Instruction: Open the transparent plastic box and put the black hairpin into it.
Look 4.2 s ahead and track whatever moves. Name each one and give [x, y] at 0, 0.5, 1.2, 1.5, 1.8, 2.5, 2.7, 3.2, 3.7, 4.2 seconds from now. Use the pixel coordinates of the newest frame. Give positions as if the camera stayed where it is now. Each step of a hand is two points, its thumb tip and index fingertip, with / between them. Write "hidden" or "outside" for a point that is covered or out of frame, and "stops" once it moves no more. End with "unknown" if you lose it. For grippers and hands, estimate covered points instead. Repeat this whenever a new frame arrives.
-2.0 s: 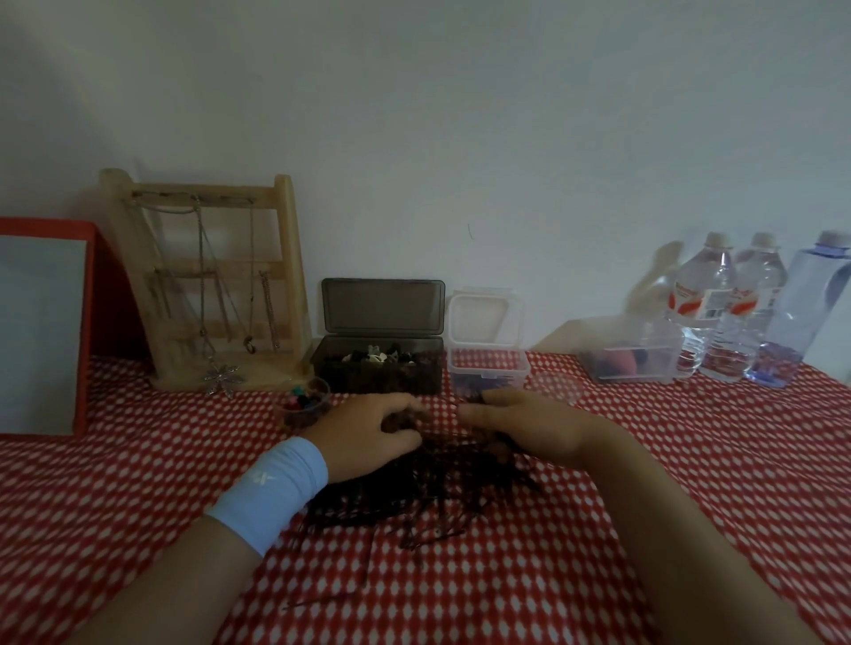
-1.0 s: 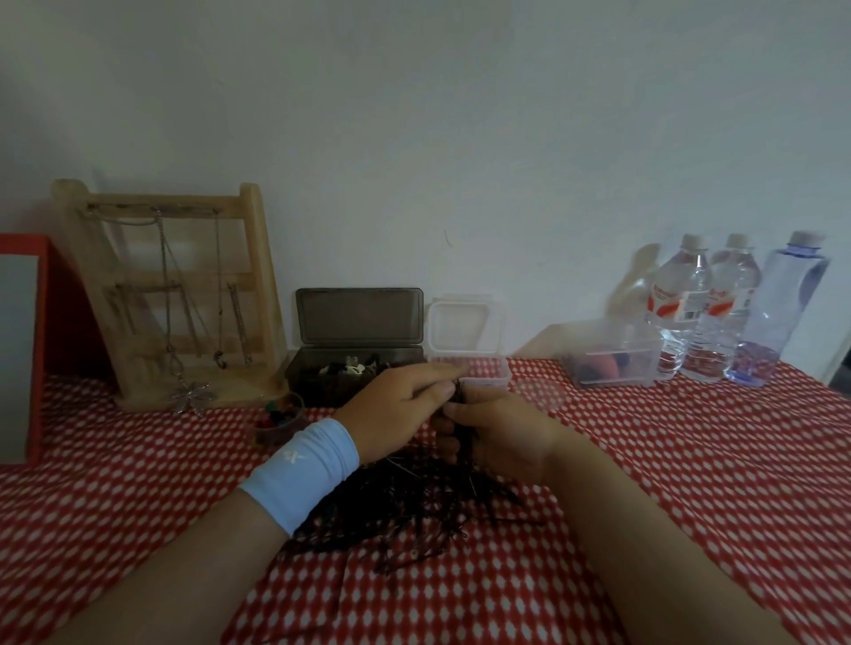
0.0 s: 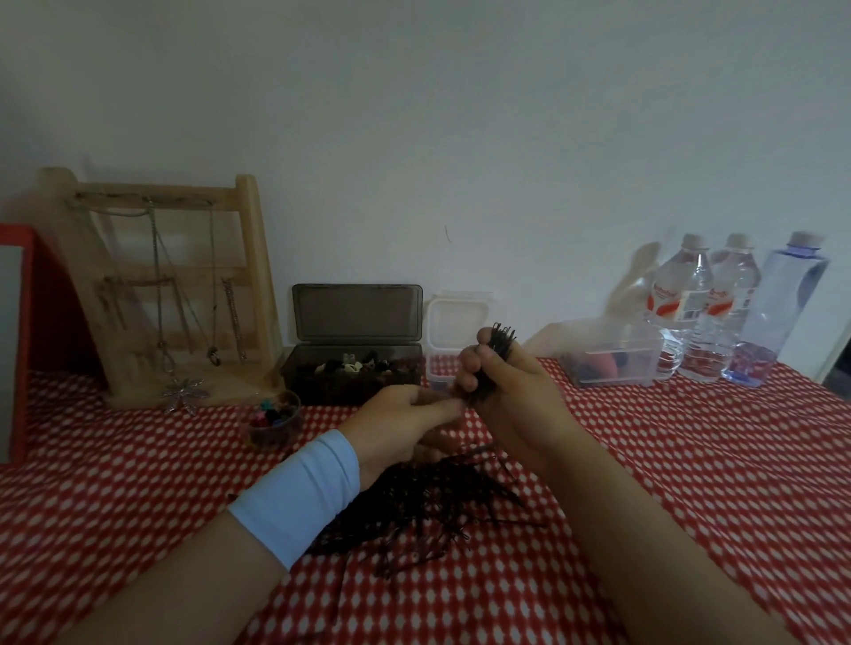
bunch of black hairpins: [491, 362] [483, 358] [469, 371] [479, 382] [469, 400] [464, 339] [460, 358] [467, 391] stops
pile of black hairpins: [399, 503] [399, 503] [399, 503] [399, 503] [399, 503] [399, 503] [399, 503] [399, 503] [399, 503] [423, 510]
left hand: [461, 402]/[466, 411] [418, 352]/[470, 374] [418, 356]/[471, 385] [417, 342]/[440, 364] [471, 328]/[492, 353] [434, 313]/[449, 324] [431, 336]/[441, 332] [457, 381]/[463, 359] [453, 433]/[448, 415] [443, 556]/[447, 436]
right hand: [475, 349]/[474, 340] [470, 352]/[458, 337] [452, 367]/[433, 357] [458, 373]/[446, 371] [448, 396]/[434, 398] [462, 350]/[458, 355] [454, 368]/[457, 368] [475, 355]/[455, 361] [498, 439]/[470, 437] [510, 535]/[480, 459]

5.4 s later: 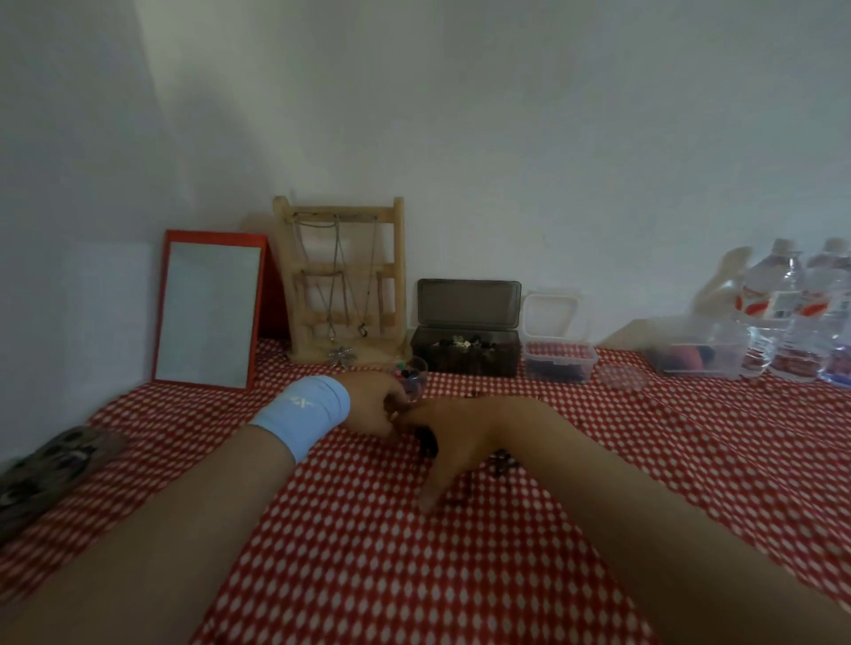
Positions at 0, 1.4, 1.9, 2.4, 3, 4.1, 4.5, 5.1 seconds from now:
pile of black hairpins: [459, 450] [459, 450] [459, 450] [459, 450] [479, 435] [498, 427] [492, 424] [517, 421]
left hand: [396, 434]/[408, 418] [389, 445]/[388, 439] [300, 470]/[315, 453] [322, 450]/[335, 446] [433, 429]/[445, 420] [480, 479]/[480, 390] [455, 454]/[452, 412] [507, 413]/[507, 392]
right hand: [413, 498]/[391, 422] [391, 452]/[394, 435] [252, 627]/[228, 610] [291, 538]/[278, 534] [456, 465]/[459, 406] [482, 445]/[465, 397] [502, 457]/[475, 399] [512, 426]/[520, 408]

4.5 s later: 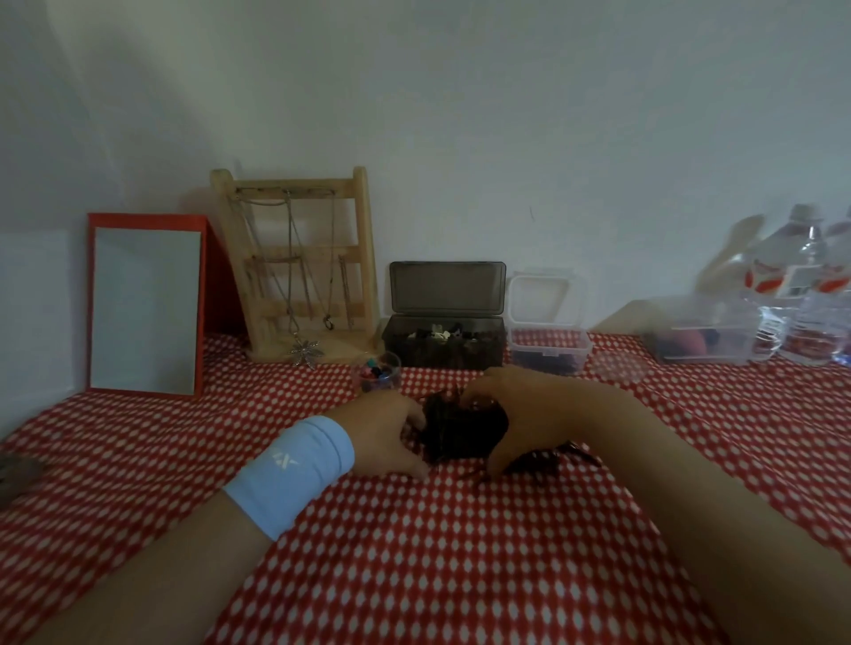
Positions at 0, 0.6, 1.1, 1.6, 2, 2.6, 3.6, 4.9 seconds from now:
bunch of black hairpins: hidden hidden hidden hidden [527, 380] [520, 376] [539, 326] [561, 290]
pile of black hairpins: [472, 434] [501, 428] [502, 429] [495, 435] stops
left hand: [431, 467]/[429, 415] [490, 417]/[491, 390] [499, 408]/[491, 395] [500, 399]/[488, 394] [481, 374]/[483, 374] [503, 356]/[497, 372] [542, 278]/[547, 261] [526, 295]/[543, 315]
right hand: [484, 469]/[455, 400] [497, 429]/[507, 408] [523, 408]/[499, 393] [513, 412]/[486, 388] [527, 376]/[511, 378] [516, 371]/[497, 376] [519, 323]/[509, 333] [553, 281]/[537, 284]

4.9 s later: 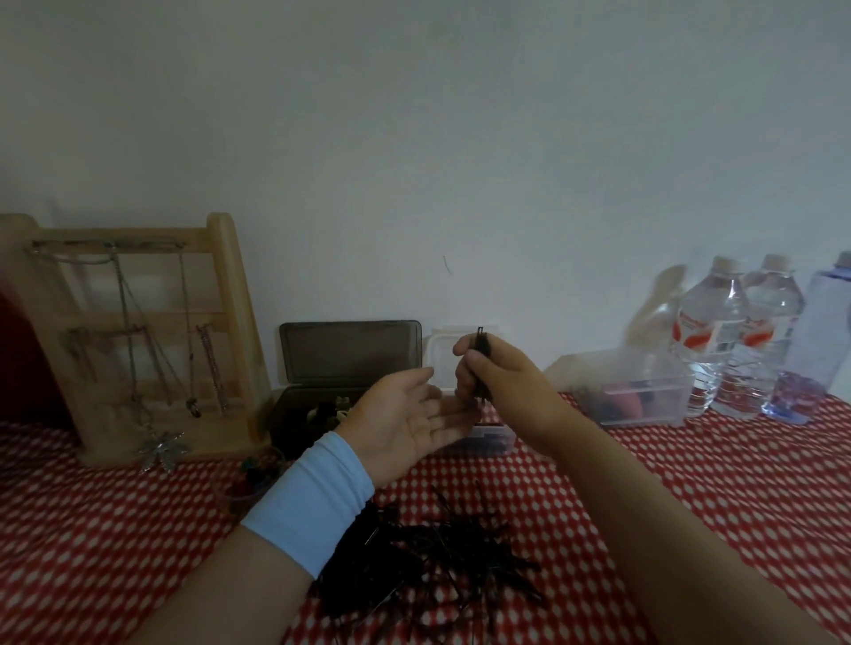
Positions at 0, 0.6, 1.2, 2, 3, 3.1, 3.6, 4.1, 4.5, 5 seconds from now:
bunch of black hairpins: [480, 363] [472, 433] [472, 433] [472, 433] hidden hidden hidden hidden hidden hidden
bunch of black hairpins: hidden hidden hidden [450, 518] [431, 479] [436, 483] [478, 475] [448, 485] [456, 512] [477, 473]
left hand: [438, 371]/[462, 391] [446, 405]/[458, 390] [474, 507]/[483, 504] [445, 522]/[447, 513] [434, 487]/[440, 470] [432, 495]/[438, 467] [419, 440]/[439, 418] [434, 426]/[446, 394] [462, 448]/[476, 428] [451, 436]/[472, 389]
right hand: [471, 350]/[452, 355] [474, 399]/[460, 383] [512, 460]/[499, 452] [456, 542]/[449, 521] [445, 502]/[420, 481] [451, 499]/[425, 488] [453, 458]/[456, 477] [425, 489]/[432, 523] [427, 488]/[407, 500] [451, 454]/[441, 466]

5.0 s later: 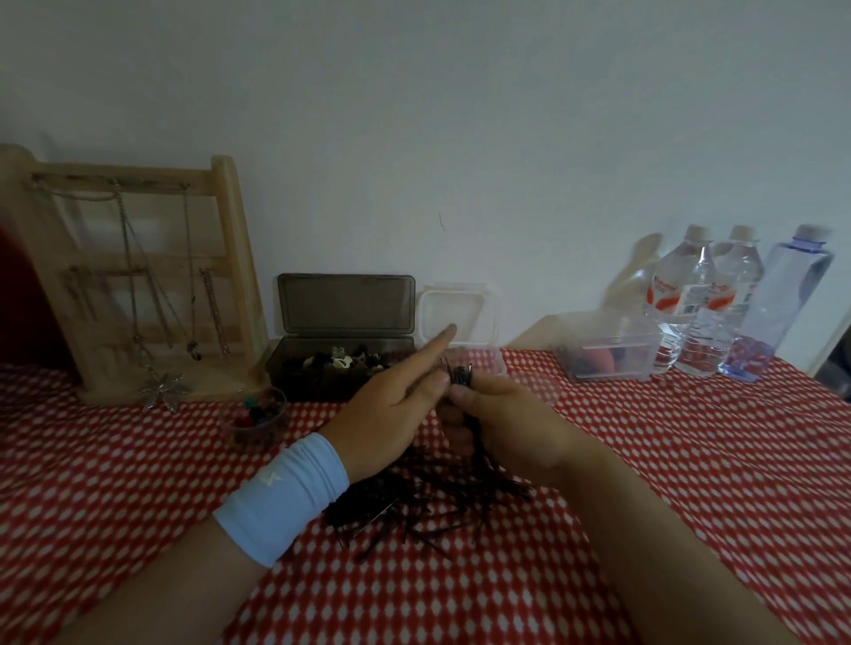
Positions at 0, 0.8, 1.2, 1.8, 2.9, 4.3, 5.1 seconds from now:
bunch of black hairpins: [467, 406] [461, 411] [471, 394] [491, 358] [484, 361] [460, 373] [460, 373]
pile of black hairpins: [406, 495] [406, 495] [406, 495] [406, 495] [406, 495] [406, 495] [453, 489]
left hand: [446, 370]/[465, 330] [448, 392]/[463, 350] [445, 349]/[455, 322] [482, 414]/[499, 409] [456, 392]/[491, 399] [467, 409]/[450, 411] [486, 542]/[479, 439]
right hand: [444, 390]/[435, 399] [438, 399]/[437, 423] [451, 378]/[442, 391] [477, 348]/[467, 347] [469, 352]/[453, 354] [488, 439]/[467, 425] [484, 489]/[466, 451]

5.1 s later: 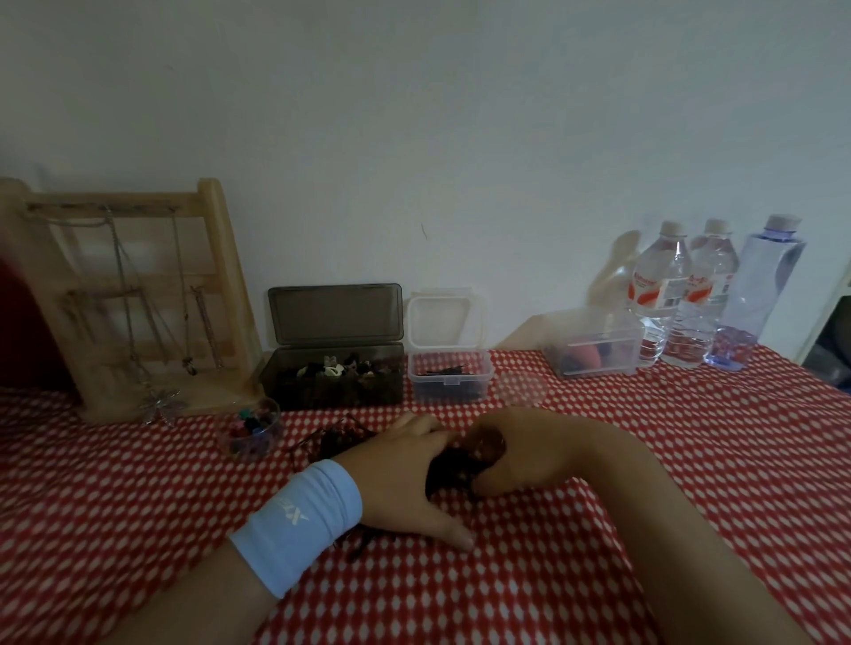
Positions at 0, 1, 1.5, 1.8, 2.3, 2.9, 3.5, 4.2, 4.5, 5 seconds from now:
bunch of black hairpins: hidden hidden [429, 472] [431, 465] [418, 458] [449, 419] [448, 429] [453, 420] [448, 434] [451, 430]
pile of black hairpins: [425, 479] [391, 500] [373, 505] [365, 509] [355, 501] stops
left hand: [474, 536]/[467, 439] [448, 501]/[446, 434] [434, 521]/[434, 457] [434, 498]/[424, 458] [425, 489]/[399, 462] [427, 430]/[422, 407] [429, 388]/[436, 378] [434, 400]/[457, 382] [446, 395]/[467, 385] [430, 393]/[458, 376]
right hand: [472, 486]/[455, 451] [466, 459]/[455, 435] [449, 466]/[434, 456] [430, 488]/[426, 457] [425, 466]/[409, 446] [449, 423]/[448, 434] [431, 425]/[423, 442] [438, 426]/[428, 432] [435, 428]/[421, 436] [438, 425]/[429, 442]

